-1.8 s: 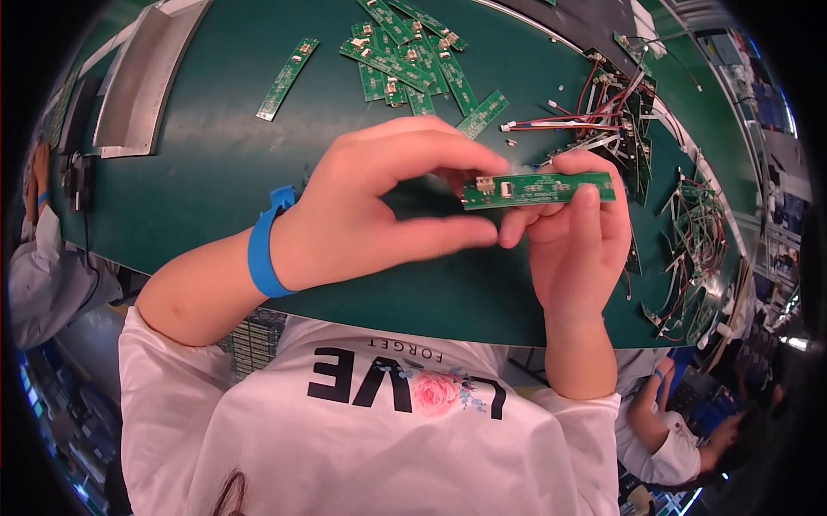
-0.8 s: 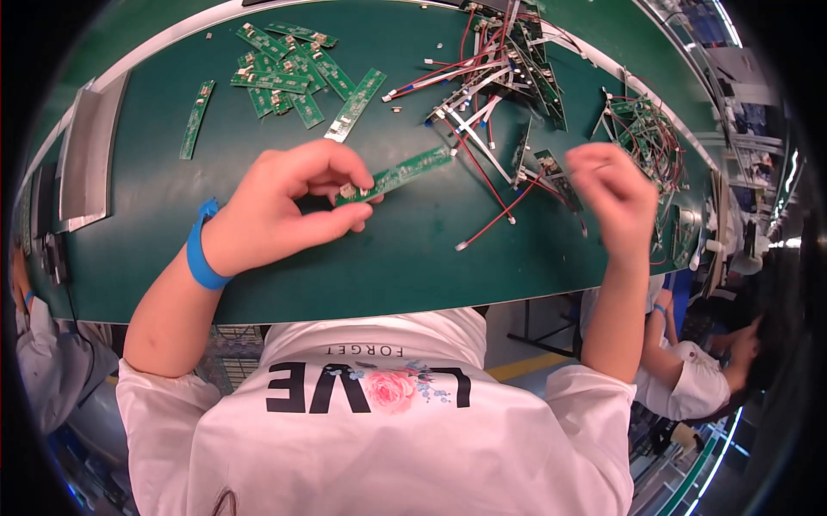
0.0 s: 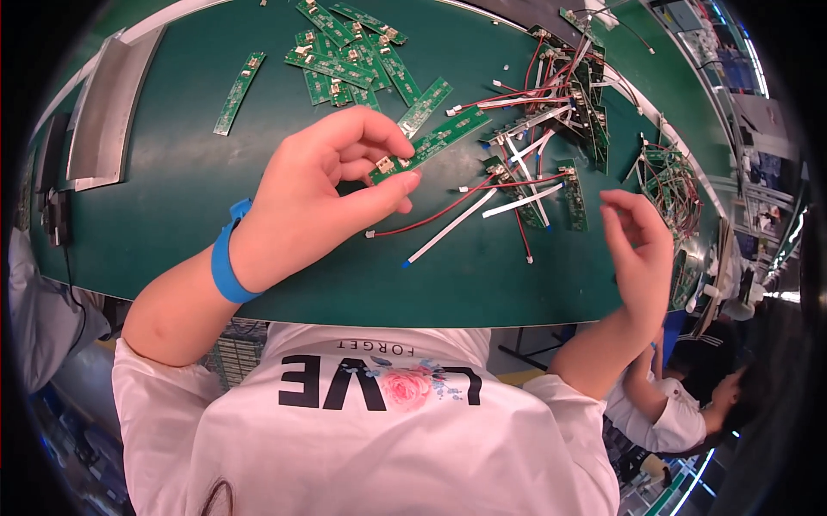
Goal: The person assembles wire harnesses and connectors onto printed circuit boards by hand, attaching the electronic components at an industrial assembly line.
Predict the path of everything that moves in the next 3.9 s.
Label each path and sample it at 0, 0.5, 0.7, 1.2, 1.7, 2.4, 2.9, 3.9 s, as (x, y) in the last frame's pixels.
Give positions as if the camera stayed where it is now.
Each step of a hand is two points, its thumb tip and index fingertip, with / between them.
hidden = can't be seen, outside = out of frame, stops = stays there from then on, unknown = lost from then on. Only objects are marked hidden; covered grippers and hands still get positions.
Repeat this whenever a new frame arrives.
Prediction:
long green circuit board: (430, 143) (450, 207) (438, 204) (447, 207) (450, 207) (450, 203) (440, 196) (412, 139)
circuit board with ribbon cable and red wires: (574, 196) (565, 197) (561, 197) (507, 208) (501, 214) (500, 213) (490, 188) (446, 205)
left hand: (409, 184)/(403, 156) (416, 235)/(426, 210) (407, 234)/(418, 208) (418, 214)/(432, 183) (419, 212)/(439, 187) (425, 206)/(447, 184) (415, 207)/(423, 179) (389, 155)/(421, 129)
right hand: (608, 212)/(604, 196) (518, 210)/(512, 197) (531, 192)/(538, 185) (482, 212)/(488, 211) (474, 219)/(479, 215) (470, 214)/(473, 210) (497, 191)/(482, 175) (543, 162)/(510, 126)

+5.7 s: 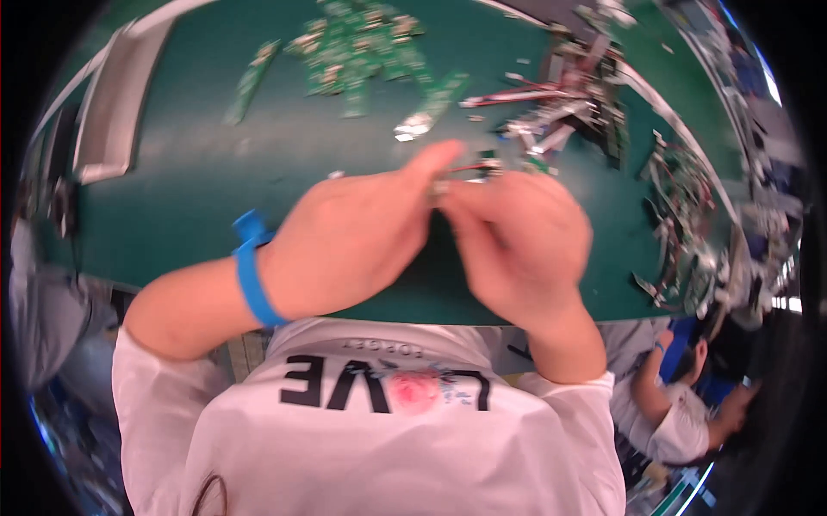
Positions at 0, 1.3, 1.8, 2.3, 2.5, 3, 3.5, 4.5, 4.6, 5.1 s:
long green circuit board: (446, 184) (637, 203) stops
long green circuit board: (432, 107) (422, 109) (427, 123) (479, 158) (464, 163) (426, 217) (412, 96) (417, 126) (418, 136) (424, 152)
circuit board with ribbon cable and red wires: (517, 165) (630, 276) stops
circuit board with ribbon cable and red wires: hidden (512, 177) (504, 177) hidden hidden hidden (510, 150) (485, 157) (480, 156) (485, 148)
left hand: (401, 212)/(451, 145) (402, 155)/(419, 129) (396, 134)/(404, 108) (400, 146)/(424, 127) (415, 157)/(453, 122) (404, 230)/(417, 212) (405, 128)/(394, 102) (410, 149)/(402, 124) (413, 160)/(406, 134) (415, 170)/(415, 149)
right hand: (456, 211)/(451, 196) (504, 195)/(520, 192) (478, 156)/(518, 120) (480, 157)/(481, 157) (482, 160)/(470, 163) (475, 186)/(480, 152) (508, 191)/(494, 165) (495, 156)/(483, 136) (492, 162)/(480, 134) (542, 141)/(520, 95)

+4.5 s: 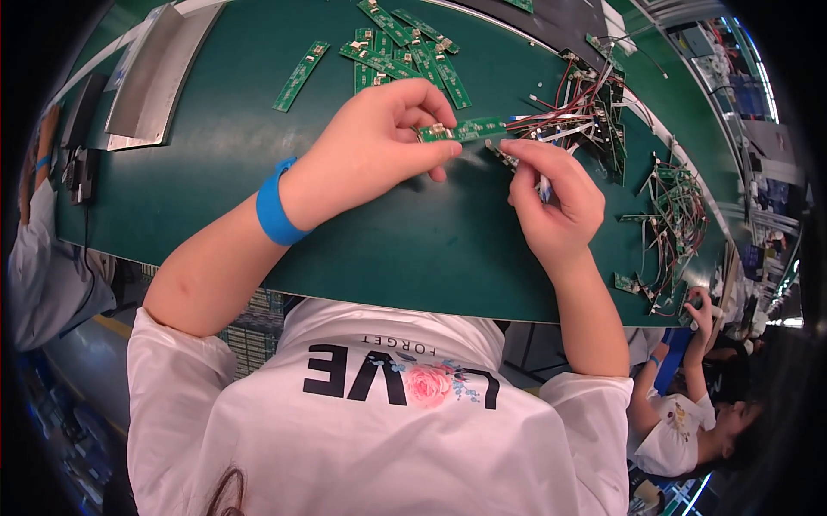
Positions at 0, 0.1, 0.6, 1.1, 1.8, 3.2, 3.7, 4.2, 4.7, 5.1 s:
long green circuit board: (463, 130) (464, 138) (467, 153) (492, 173) (486, 174) (476, 176) stops
circuit board with ribbon cable and red wires: (514, 163) (511, 161) (515, 154) hidden hidden (505, 147) (508, 161) (503, 160) stops
left hand: (453, 150)/(446, 128) (456, 159)/(450, 137) (457, 167)/(456, 151) (471, 189)/(478, 169) (478, 206)/(486, 197) (461, 204)/(478, 184) (459, 190)/(474, 168) (461, 179)/(470, 162) (463, 179)/(471, 160) (458, 182)/(471, 166)
right hand: (520, 163)/(514, 144) (518, 168)/(512, 143) (561, 153)/(546, 114) (555, 163)/(572, 122) (535, 168)/(555, 130) (511, 193)/(520, 186) (509, 194)/(513, 187) (505, 187)/(508, 184) (504, 192)/(507, 189) (500, 195)/(505, 190)

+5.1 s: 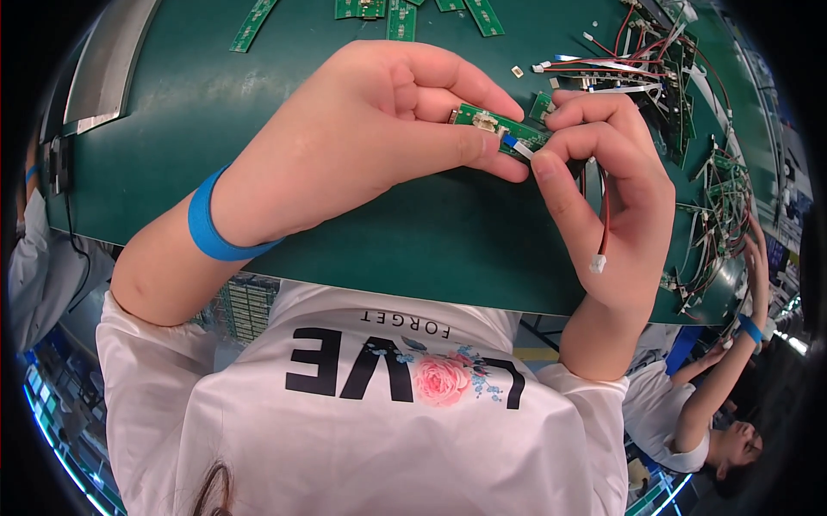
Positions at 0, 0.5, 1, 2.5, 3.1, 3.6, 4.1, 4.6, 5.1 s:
long green circuit board: (507, 132) (509, 134) (503, 130) (521, 105) (525, 114) (533, 117) (522, 114) (511, 109) (522, 130)
circuit board with ribbon cable and red wires: (544, 108) (545, 111) (539, 112) (526, 215) (545, 209) (533, 213) (528, 213) (532, 216) (520, 220)
left hand: (484, 140)/(504, 117) (488, 143)/(516, 121) (499, 143)/(517, 125) (477, 129)/(524, 76) (464, 133)/(537, 74) (472, 125)/(546, 76) (470, 137)/(543, 89) (467, 140)/(533, 80) (462, 153)/(533, 100)
right hand: (543, 163)/(551, 158) (540, 164)/(550, 157) (527, 158)/(534, 152) (542, 147)/(528, 131) (539, 162)/(550, 132) (539, 158)/(561, 131) (544, 157)/(554, 130) (545, 153)/(552, 126) (528, 164)/(539, 149)

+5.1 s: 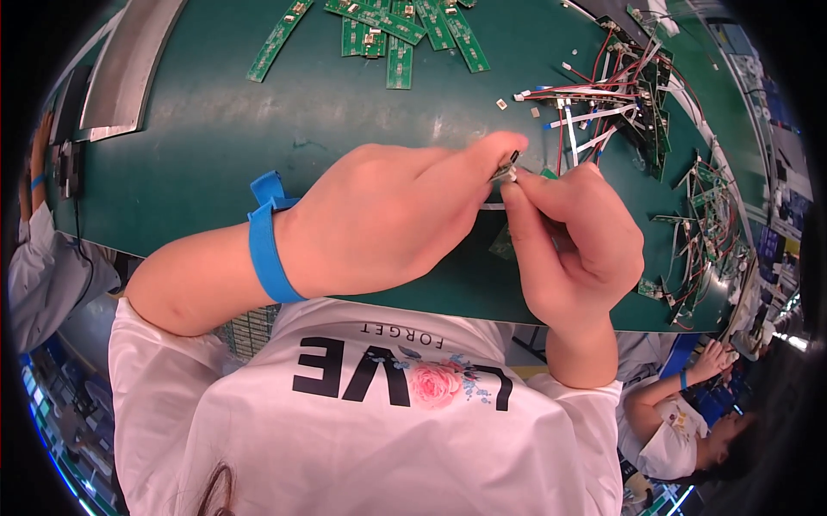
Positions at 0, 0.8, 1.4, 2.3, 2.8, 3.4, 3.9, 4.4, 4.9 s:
long green circuit board: (504, 166) (649, 205) (676, 192) (676, 192) (676, 192) (676, 192) (676, 192) hidden hidden
long green circuit board: (375, 18) (375, 18) (410, 37) (488, 91) (540, 150) (541, 152) (485, 193) (495, 183) (483, 201)
circuit board with ribbon cable and red wires: (507, 241) (635, 294) (663, 261) stops
circuit board with ribbon cable and red wires: hidden (584, 161) (589, 177) (522, 87) stops
left hand: (456, 184)/(514, 139) (413, 75)/(429, 31) (391, 63)/(390, 46) (482, 128)/(471, 75) (475, 165)/(497, 108) (439, 97)/(468, 71) (423, 212)/(447, 197) (439, 210)/(459, 184) (439, 219)/(457, 196)
right hand: (511, 193)/(518, 181) (667, 213)/(661, 217) (580, 197)/(627, 170) (598, 126)/(663, 114) (580, 134)/(543, 115) (568, 130)/(547, 126) (503, 162)/(481, 169) (636, 124)/(639, 111) (597, 89)/(599, 76)

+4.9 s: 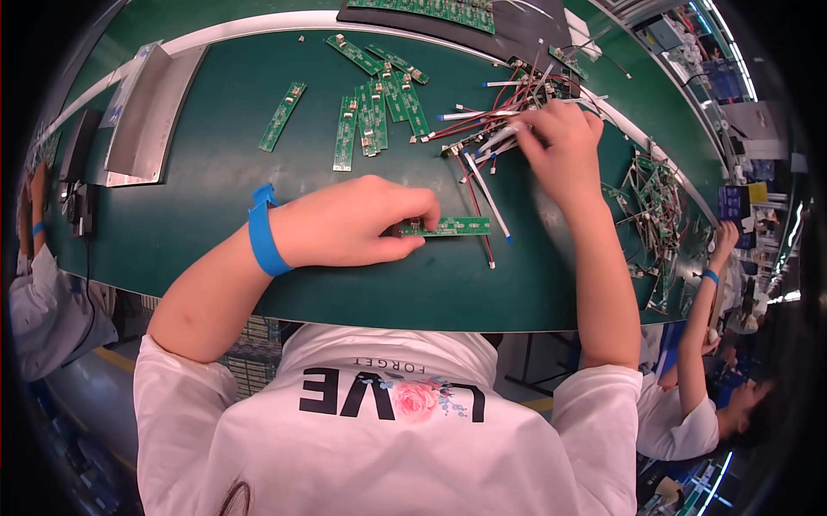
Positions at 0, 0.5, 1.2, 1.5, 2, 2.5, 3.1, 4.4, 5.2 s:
long green circuit board: (442, 227) (451, 240) (443, 209) (443, 202) (443, 194) (437, 199) (443, 201) hidden hidden
circuit board with ribbon cable and red wires: (527, 129) (576, 150) (456, 232) (453, 230) (457, 234) (455, 238) stops
left hand: (411, 246)/(423, 227) (420, 258)/(433, 240) (418, 229)/(427, 210) (426, 224)/(437, 201) (430, 209)/(443, 183) (431, 212)/(441, 190) (429, 211)/(447, 191) unknown
right hand: (522, 127)/(522, 116) (642, 133)/(619, 113) (494, 180)/(470, 175) (482, 209)/(486, 207) (473, 209)/(478, 208) (468, 211)/(471, 209) stops

